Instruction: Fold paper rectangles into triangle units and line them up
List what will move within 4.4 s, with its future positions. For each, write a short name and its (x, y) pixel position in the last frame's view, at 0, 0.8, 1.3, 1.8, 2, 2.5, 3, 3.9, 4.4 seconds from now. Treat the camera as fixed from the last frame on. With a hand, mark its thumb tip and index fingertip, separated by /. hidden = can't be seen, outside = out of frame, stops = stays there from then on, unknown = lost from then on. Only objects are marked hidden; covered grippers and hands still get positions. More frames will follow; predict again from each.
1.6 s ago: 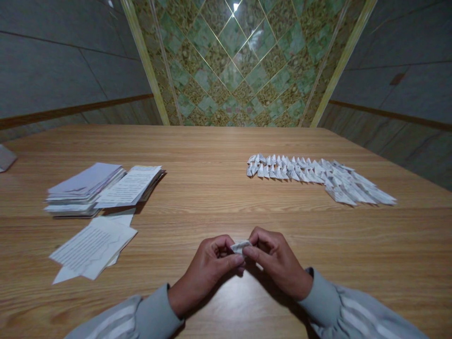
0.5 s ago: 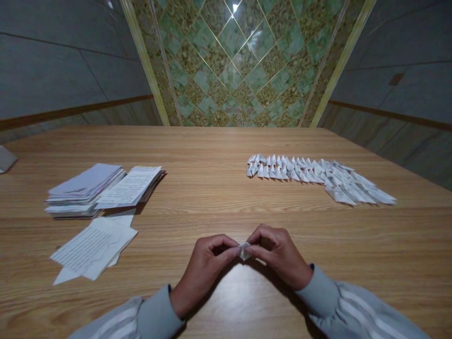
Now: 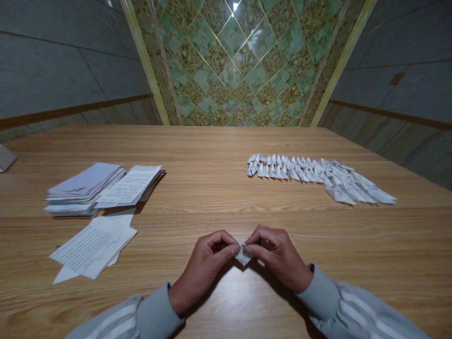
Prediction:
folded paper boat: (243, 255) (242, 256) (243, 245) (241, 246) (244, 243) (242, 249) (242, 244) (242, 254) (242, 258)
left hand: (241, 246)/(238, 256) (242, 243)/(236, 253) (251, 257)/(245, 255) (246, 253)/(242, 261) (246, 252)/(243, 251) (242, 250)/(244, 259) (240, 245)/(239, 239) (239, 242)/(236, 254) (238, 243)/(236, 255)
right hand: (242, 245)/(246, 254) (243, 244)/(246, 254) (249, 236)/(249, 242) (245, 242)/(249, 251) (248, 237)/(251, 244) (244, 244)/(246, 254) (247, 241)/(247, 242) (245, 242)/(246, 251) (244, 243)/(244, 253)

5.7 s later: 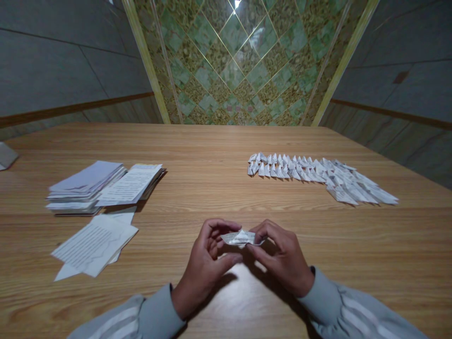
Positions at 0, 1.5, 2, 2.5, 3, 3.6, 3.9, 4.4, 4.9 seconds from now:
left hand: (242, 252)/(228, 229) (238, 244)/(233, 239) (238, 241)/(233, 243) (238, 240)/(228, 243) (235, 236)/(224, 235) (235, 237)/(227, 236) (241, 246)/(235, 247) (237, 236)/(229, 243) (239, 240)/(232, 246)
right hand: (249, 243)/(256, 248) (244, 248)/(244, 248) (244, 247)/(243, 234) (246, 240)/(249, 248) (248, 237)/(253, 245) (252, 236)/(250, 239) (240, 249)/(240, 256) (243, 248)/(245, 260) (243, 247)/(247, 259)

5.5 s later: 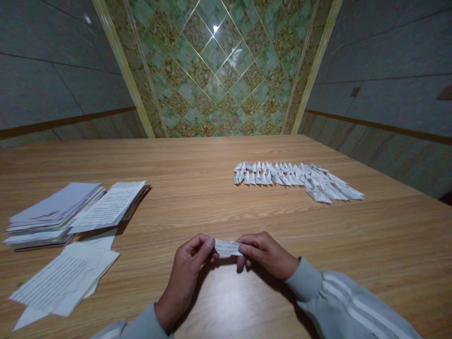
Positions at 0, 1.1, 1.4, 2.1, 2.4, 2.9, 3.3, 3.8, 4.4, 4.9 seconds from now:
folded paper boat: (227, 248) (323, 198) (322, 198) (321, 196) (311, 196) stops
printed paper rectangle: (112, 205) (112, 205) (112, 205) (112, 205) (112, 205) (112, 205) (112, 205) (110, 200) (100, 196) (108, 202)
left hand: (216, 239)/(215, 254) (216, 239)/(217, 233) (216, 240)/(217, 233) (217, 240)/(219, 235) (219, 238)/(225, 236) (127, 207)/(123, 201) (116, 218)/(113, 206) (113, 215)/(111, 205) (93, 199)/(86, 205) (114, 219)/(108, 219)
right hand: (236, 246)/(233, 259) (316, 199)/(318, 204) (314, 198)/(317, 204) (318, 195)/(322, 203) (291, 195)/(292, 205) (258, 221)/(256, 224) stops

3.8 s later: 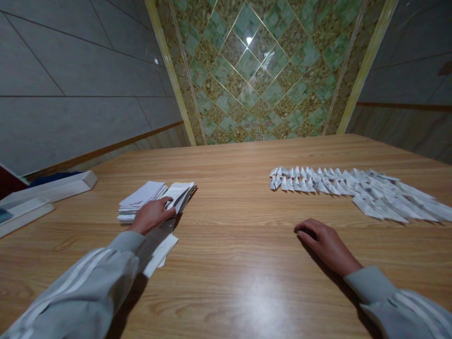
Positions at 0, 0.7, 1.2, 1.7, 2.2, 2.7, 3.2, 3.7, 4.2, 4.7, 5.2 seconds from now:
printed paper rectangle: (177, 196) (172, 192) (177, 197) (214, 216) (262, 241) (275, 257) (270, 239) (270, 238) (273, 243) stops
left hand: (173, 207)/(171, 200) (162, 194)/(158, 198) (174, 211)/(170, 211) unknown
right hand: (299, 231)/(296, 234) (298, 231)/(296, 234) (298, 231)/(296, 235) (299, 229)/(296, 233) (278, 266)/(267, 248) (293, 266)/(294, 273) (286, 252)/(298, 262) (287, 248)/(294, 255) (293, 251)/(296, 254) (293, 251)/(289, 243) (293, 251)/(288, 244)

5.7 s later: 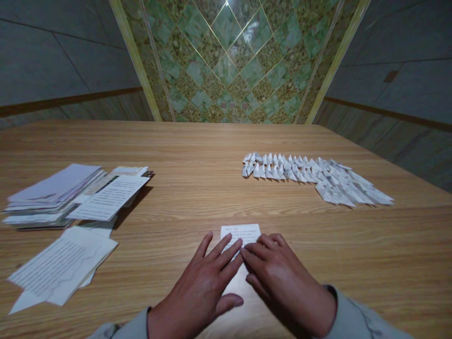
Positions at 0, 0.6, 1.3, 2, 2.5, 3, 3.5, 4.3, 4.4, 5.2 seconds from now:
left hand: (241, 303)/(251, 256) (221, 294)/(232, 259) (240, 274)/(243, 261) (226, 253)/(224, 255) (224, 246)/(227, 221) (221, 248)/(226, 221) (229, 252)/(228, 257) (228, 247)/(223, 252) (229, 246)/(222, 251) (226, 246)/(221, 249)
right hand: (246, 277)/(242, 266) (264, 274)/(263, 273) (240, 255)/(247, 258) (250, 253)/(251, 258) (244, 240)/(251, 248) (244, 249)/(252, 256) (252, 248)/(248, 253) (249, 244)/(253, 250) (249, 244)/(253, 250) (248, 239)/(255, 249)

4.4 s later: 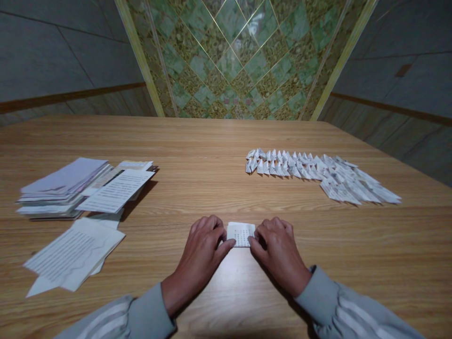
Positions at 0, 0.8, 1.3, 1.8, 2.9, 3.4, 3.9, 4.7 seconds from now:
left hand: (232, 240)/(226, 245) (229, 239)/(224, 242) (231, 239)/(237, 236) (229, 239)/(235, 234) (233, 255)/(245, 246) (224, 258)/(233, 246) (225, 257)/(241, 242) (237, 256)/(239, 262)
right hand: (252, 238)/(256, 245) (251, 234)/(258, 243) (252, 236)/(255, 234) (251, 239)/(256, 228) (256, 244)/(253, 234) (255, 240)/(255, 234) (257, 236)/(257, 225) (246, 255)/(248, 245)

